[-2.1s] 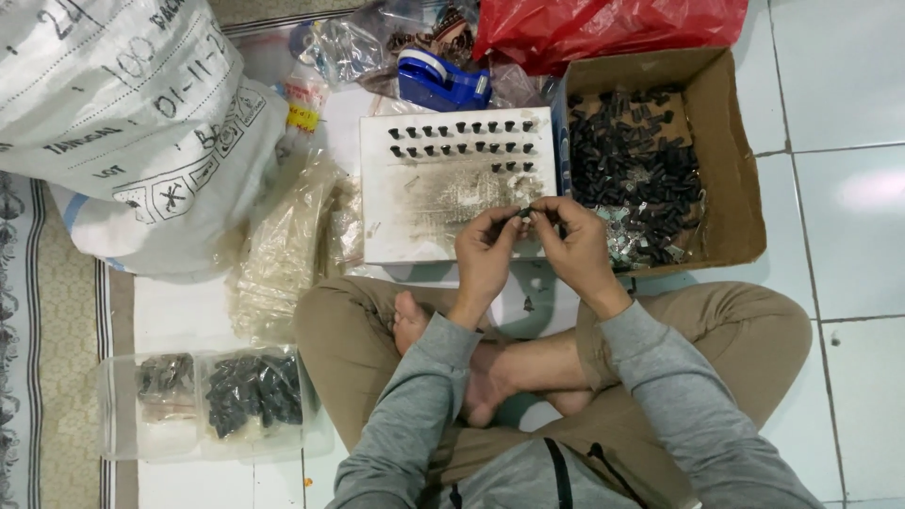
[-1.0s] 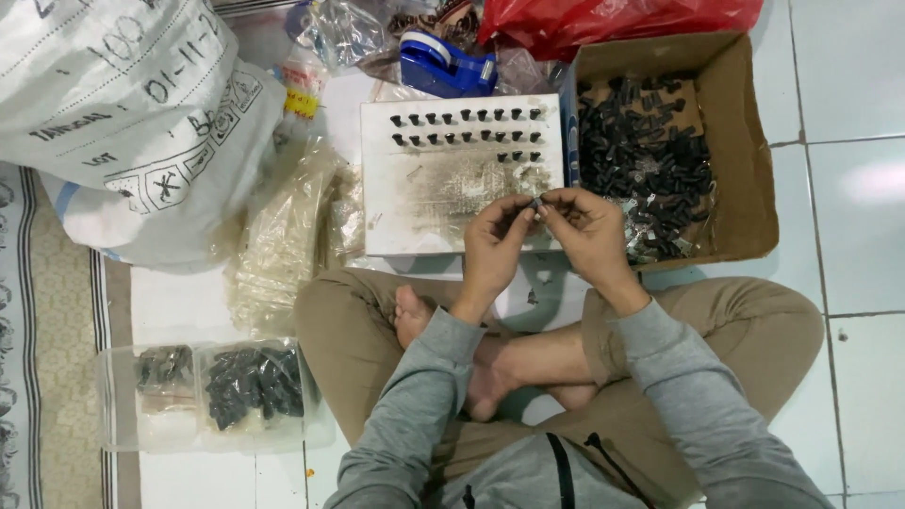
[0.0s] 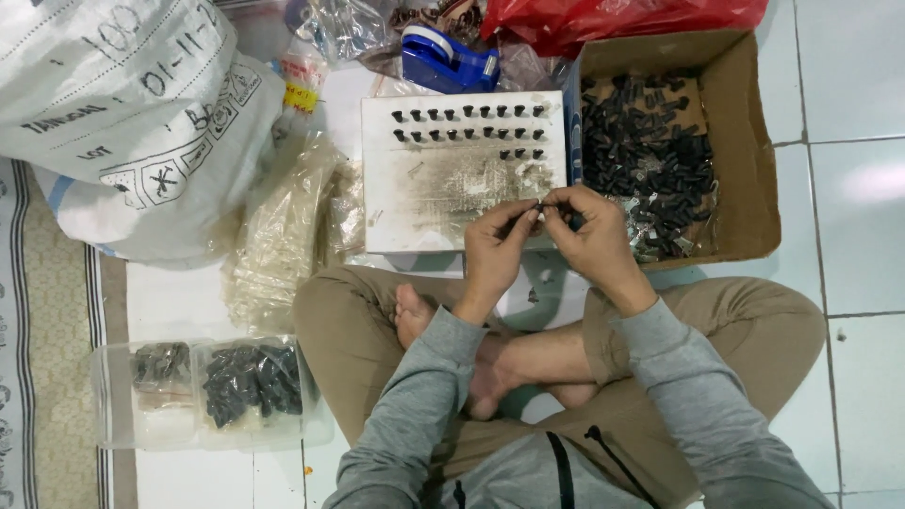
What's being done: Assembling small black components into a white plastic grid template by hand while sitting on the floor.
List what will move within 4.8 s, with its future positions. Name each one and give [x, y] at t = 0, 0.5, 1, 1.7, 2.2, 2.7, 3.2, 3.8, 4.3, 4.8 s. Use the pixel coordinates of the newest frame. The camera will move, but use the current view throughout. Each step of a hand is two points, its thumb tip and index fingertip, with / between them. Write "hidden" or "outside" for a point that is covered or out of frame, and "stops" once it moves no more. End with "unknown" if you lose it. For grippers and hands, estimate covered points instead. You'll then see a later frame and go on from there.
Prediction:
small black plastic component: [540, 206] [542, 202] [536, 202] [490, 152] [494, 150] [503, 144] stops
left hand: [534, 212]/[537, 203] [533, 208]/[539, 197] [525, 210]/[529, 197] [496, 205]/[476, 163] [497, 203]/[479, 161] [490, 199]/[468, 163] [491, 208]/[485, 195] [541, 277]/[538, 270] [555, 306]/[552, 295] [602, 277]/[603, 268]
right hand: [549, 211]/[545, 207] [552, 209]/[541, 204] [542, 208]/[542, 200] [491, 153]/[493, 149] [496, 157]/[496, 149] [511, 148]/[510, 139] [595, 206]/[594, 199] [604, 238]/[608, 212] [593, 261]/[608, 218] [704, 212]/[697, 179]

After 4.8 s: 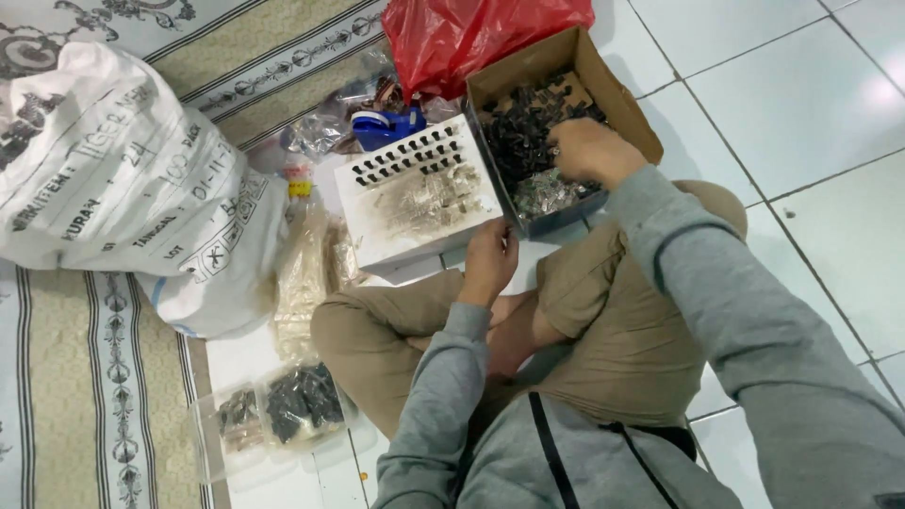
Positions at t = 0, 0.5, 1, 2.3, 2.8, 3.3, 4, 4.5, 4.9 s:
small black plastic component: hidden hidden hidden hidden [594, 118] [478, 186] [446, 200] stops
left hand: [511, 233]/[512, 227] [541, 165]/[546, 160] [546, 164]/[547, 167] [566, 152]/[571, 141] [551, 138]/[554, 135] [423, 212]/[427, 206] [438, 202]/[440, 195] stops
right hand: [562, 158]/[556, 139] [571, 149]/[566, 146] [560, 160]/[566, 155] [573, 149]/[586, 163] [599, 113]/[601, 118] [480, 185]/[477, 183] [444, 193]/[441, 196] stops

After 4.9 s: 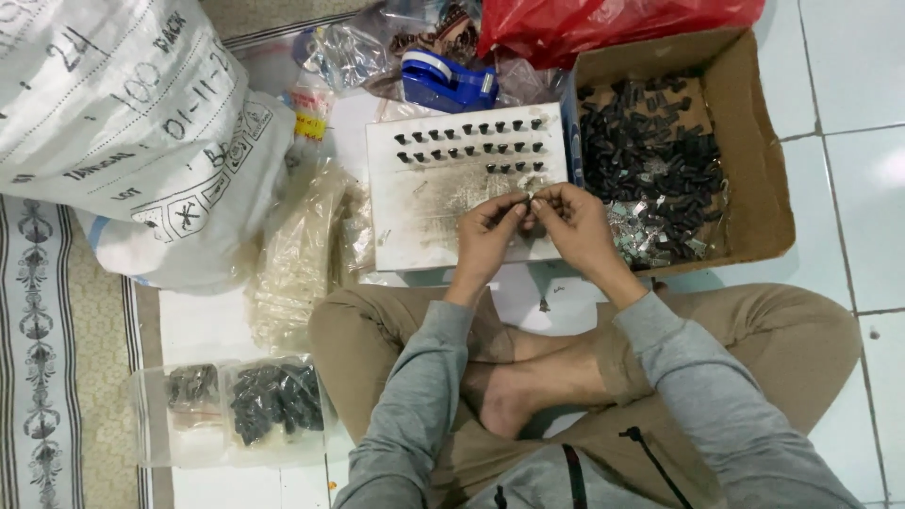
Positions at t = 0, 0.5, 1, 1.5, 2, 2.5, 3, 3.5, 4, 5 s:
small black plastic component: [530, 201] [510, 179] [472, 159] [478, 172] stops
left hand: [523, 210]/[526, 196] [494, 205]/[490, 185] [469, 196]/[456, 169] [473, 199]/[463, 168] [485, 194]/[480, 167] [658, 220]/[660, 207] [666, 210]/[675, 208] [656, 203]/[660, 191] [659, 208]/[657, 206] [514, 224]/[518, 215]
right hand: [534, 203]/[530, 201] [512, 183]/[509, 176] [474, 167]/[472, 161] [487, 172]/[481, 153] [690, 193]/[697, 175] [710, 201]/[700, 187] [701, 197]/[697, 202] [700, 188]/[692, 202] [682, 198]/[681, 209] [547, 222]/[541, 223]

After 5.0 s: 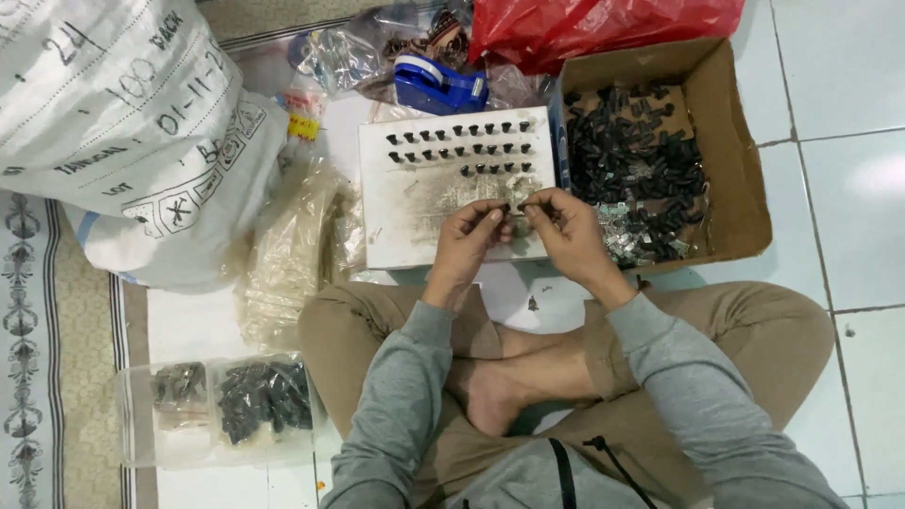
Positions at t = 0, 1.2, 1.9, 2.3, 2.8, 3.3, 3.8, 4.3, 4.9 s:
small black plastic component: [520, 206] [523, 210] [513, 207] [453, 172] [445, 165] [453, 162] stops
left hand: [497, 212]/[502, 204] [518, 217]/[521, 208] [499, 211]/[500, 199] [446, 205]/[433, 183] [450, 205]/[434, 175] [451, 205]/[436, 175] [462, 196]/[466, 198] [639, 236]/[638, 218] [666, 199]/[665, 198]
right hand: [529, 209]/[523, 210] [533, 217]/[528, 219] [522, 208]/[520, 201] [454, 172]/[452, 166] [449, 171]/[449, 163] [458, 172]/[455, 158] [618, 171]/[624, 160] [691, 209]/[700, 202] [680, 191]/[673, 203]

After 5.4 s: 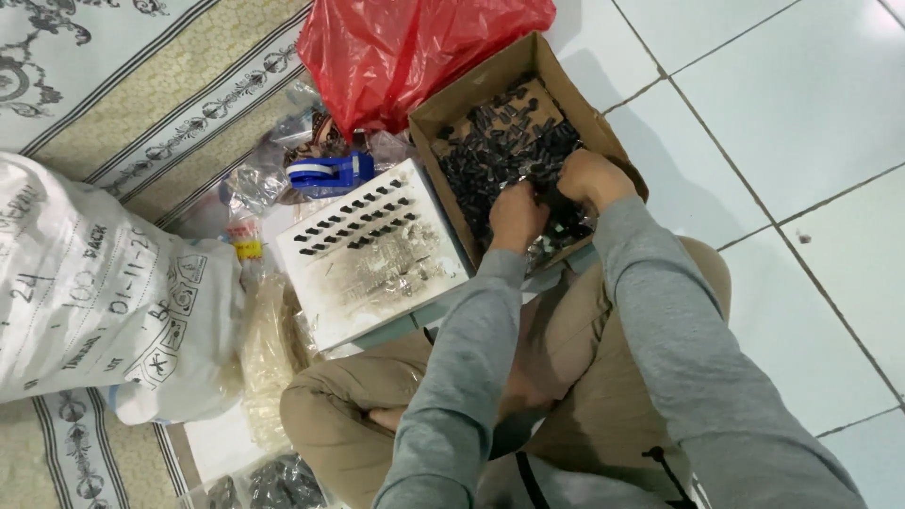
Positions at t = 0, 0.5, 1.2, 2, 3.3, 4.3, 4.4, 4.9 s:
small black plastic component: hidden hidden hidden [422, 257] [415, 266] [382, 266] [349, 263] [335, 251]
left hand: [538, 206]/[530, 201] [522, 192]/[522, 189] [510, 206]/[512, 196] [387, 275]/[394, 262] [404, 272]/[405, 263] [374, 283]/[371, 266] [352, 292]/[343, 271] [334, 299]/[321, 272]
right hand: [564, 178]/[568, 184] [531, 191]/[539, 190] [548, 174]/[553, 183] [425, 260]/[421, 258] [418, 265]/[416, 267] [384, 268]/[383, 263] [349, 267]/[346, 261] [339, 255]/[332, 252]

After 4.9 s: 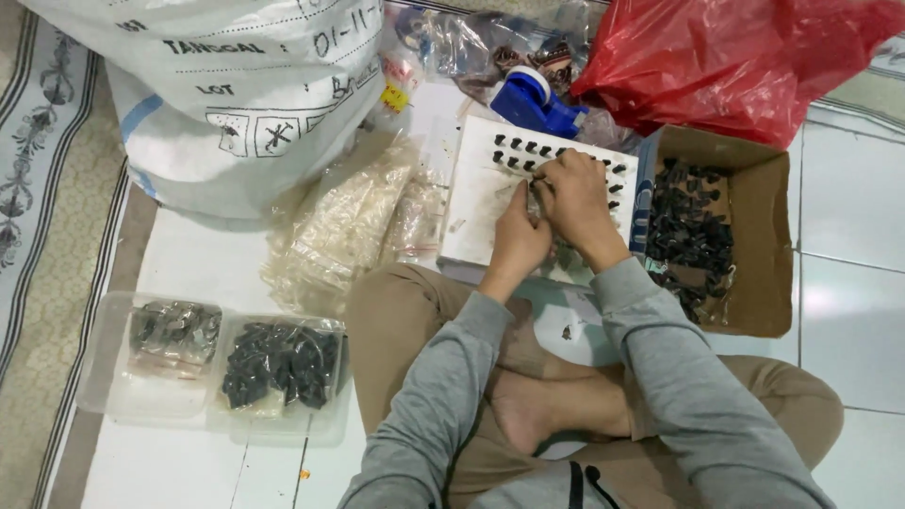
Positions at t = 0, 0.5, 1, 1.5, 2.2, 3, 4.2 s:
small black plastic component: hidden hidden hidden hidden hidden [682, 257] [717, 235]
left hand: [540, 223]/[525, 187] [533, 224]/[521, 187] [567, 217]/[560, 210] [697, 286]/[703, 280] [681, 265]/[685, 258] [676, 256]/[672, 255] [708, 258]/[708, 254]
right hand: [539, 185]/[539, 178] [535, 188]/[535, 177] [673, 218]/[672, 209] [701, 285]/[703, 274] [693, 274]/[682, 279] [694, 259]/[686, 264] [730, 243]/[715, 238]

